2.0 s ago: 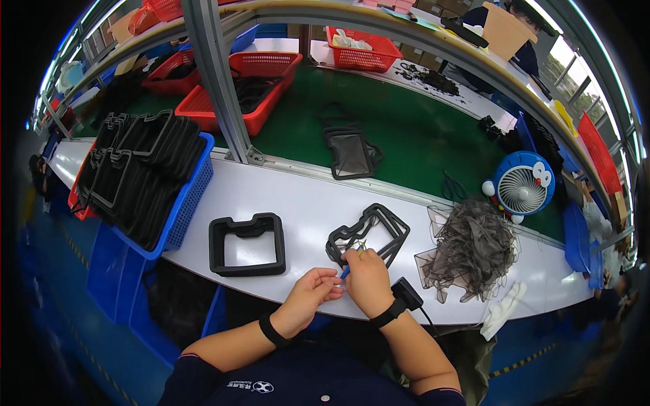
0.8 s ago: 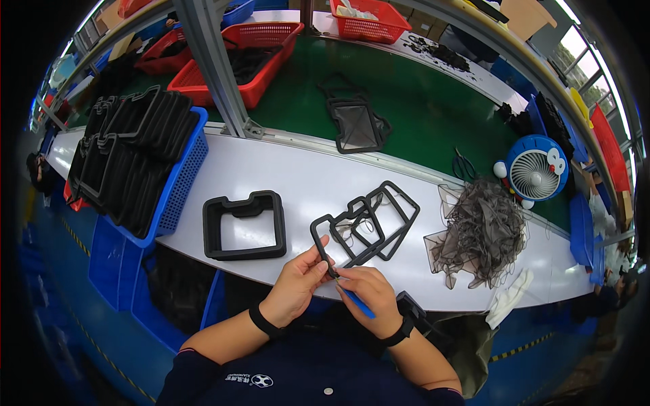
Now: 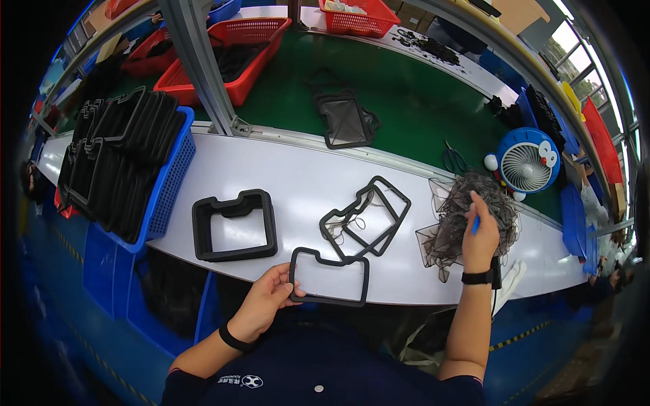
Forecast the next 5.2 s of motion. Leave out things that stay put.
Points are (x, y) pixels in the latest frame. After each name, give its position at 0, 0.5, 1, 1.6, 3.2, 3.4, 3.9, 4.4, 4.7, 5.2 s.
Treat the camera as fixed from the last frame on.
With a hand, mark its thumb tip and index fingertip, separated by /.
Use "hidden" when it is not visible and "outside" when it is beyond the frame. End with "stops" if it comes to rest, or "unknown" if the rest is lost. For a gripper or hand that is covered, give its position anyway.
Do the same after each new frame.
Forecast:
blue-handled craft knife: (475, 221) (409, 303) (391, 293) (294, 223) (361, 251) (357, 254) (367, 283) (353, 301) (351, 302) (494, 202)
black notched foam frame: (329, 277) (341, 296) (312, 289) (234, 223) stops
black notched foam frame: (359, 224) (359, 224) (359, 224) (359, 224) (357, 221) (359, 221) (342, 238) (342, 237) (343, 237) (349, 261)
stringy gray mesh scrap: (351, 224) (351, 224) (351, 224) (351, 224) (353, 224) (354, 225) (335, 226) (333, 227) (334, 227) (355, 242)
left hand: (292, 284)/(297, 267) (296, 291)/(299, 294) (271, 281)/(271, 283) (201, 244)/(197, 227) (291, 286)/(301, 279) (323, 278)/(333, 269) (321, 256)/(325, 236) (318, 254)/(322, 232) (324, 258)/(323, 232) (309, 279)/(316, 257)
right hand: (472, 209)/(473, 203) (377, 297)/(390, 291) (357, 291)/(364, 285) (269, 231)/(277, 201) (348, 255)/(355, 244) (345, 259)/(350, 250) (345, 278)/(345, 257) (337, 289)/(342, 284) (337, 290)/(339, 282) (493, 196)/(496, 195)

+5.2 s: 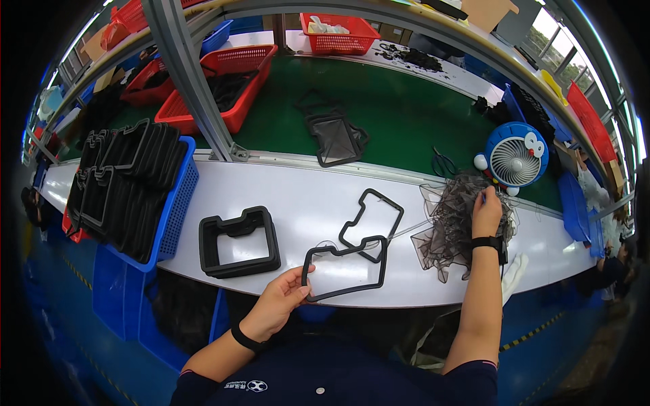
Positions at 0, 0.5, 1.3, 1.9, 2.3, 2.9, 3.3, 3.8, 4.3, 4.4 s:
blue-handled craft knife: (483, 199) (351, 248) (483, 200) (418, 263) (394, 306) (406, 305) (404, 309) (411, 307) (456, 293) (457, 293)
black notched foam frame: (345, 269) (360, 292) (329, 289) (331, 283) (338, 306) (345, 298) (343, 299) (352, 298) (414, 281) (415, 278)
stringy gray mesh scrap: (350, 252) (360, 292) hidden hidden hidden hidden hidden hidden hidden hidden
left hand: (310, 289)/(314, 268) (320, 303)/(331, 292) (300, 294)/(305, 292) (294, 286)/(303, 281) (293, 300)/(304, 303) (289, 288)/(302, 283) (299, 301)/(301, 286) (300, 313)/(310, 287) (303, 316)/(321, 308) (304, 313)/(323, 307)
right hand: (482, 193)/(484, 192) (335, 254)/(314, 252) (478, 190)/(478, 183) (410, 257)/(413, 250) (373, 303)/(375, 296) (379, 294)/(385, 295) (380, 300)/(380, 299) (387, 294)/(391, 297) (439, 275)/(448, 276) (444, 275)/(453, 275)

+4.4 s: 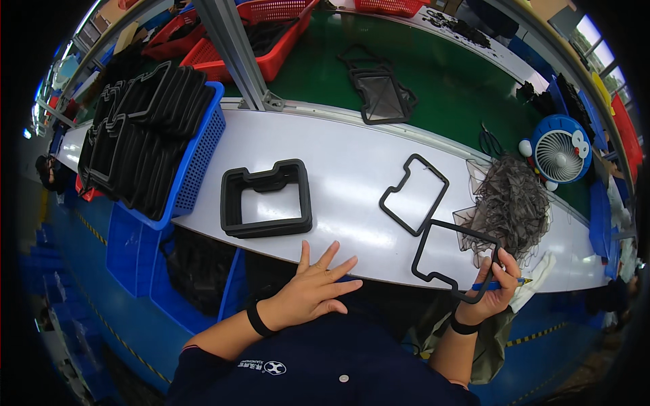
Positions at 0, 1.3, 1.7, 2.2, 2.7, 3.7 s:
blue-handled craft knife: (496, 284) (453, 284) (416, 248) (332, 199) (363, 207) (395, 281)
black notched foam frame: (456, 260) (404, 286) (346, 255) (265, 200) (263, 195) (263, 195)
black notched foam frame: (414, 194) (414, 194) (414, 194) (414, 194) (414, 194) (382, 215)
left hand: (333, 283)/(355, 279) (326, 276)/(334, 262) (290, 304)/(298, 252) (228, 223)/(217, 200) (220, 219)/(207, 195) (357, 242)/(361, 226)
right hand: (485, 262)/(495, 264) (434, 266)/(447, 264) (385, 241)/(396, 220) (307, 203)/(321, 166) (344, 206)/(347, 185) (377, 268)/(383, 258)

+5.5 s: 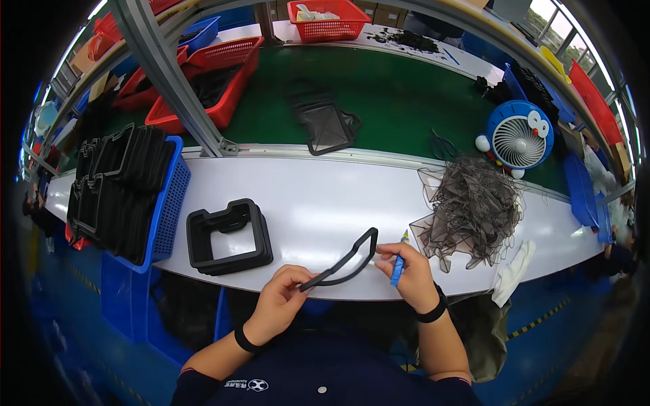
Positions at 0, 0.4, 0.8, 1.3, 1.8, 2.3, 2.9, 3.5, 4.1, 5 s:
blue-handled craft knife: (399, 263) (401, 297) (392, 290) (287, 231) (335, 157) (405, 256) (344, 313) (343, 321) (501, 196) (453, 237)
black notched foam frame: (343, 264) (330, 296) (315, 307) (225, 227) stops
black notched foam frame: (328, 129) (328, 129) (328, 129) (328, 129) (326, 128) (337, 262) (341, 264) (342, 264) (331, 273) (402, 230)
gray mesh sheet with X mark: (328, 130) (328, 130) (328, 130) (328, 130) (325, 129) (338, 263) (343, 264) (343, 265) (471, 182) (467, 184)
left hand: (308, 288)/(310, 282) (297, 279)/(295, 284) (279, 291)/(271, 287) (199, 252)/(186, 229) (284, 298)/(289, 276) (310, 274)/(315, 263) (315, 283)/(319, 259) (316, 284)/(319, 259) (305, 291)/(313, 281) (335, 264)/(333, 249)
right hand: (384, 259)/(386, 244) (384, 297)/(373, 293) (367, 286)/(369, 285) (268, 233)/(272, 218) (334, 154)/(336, 148) (390, 246)/(394, 220) (328, 306)/(331, 299) (334, 301)/(335, 296) (496, 183)/(499, 178) (441, 214)/(428, 206)

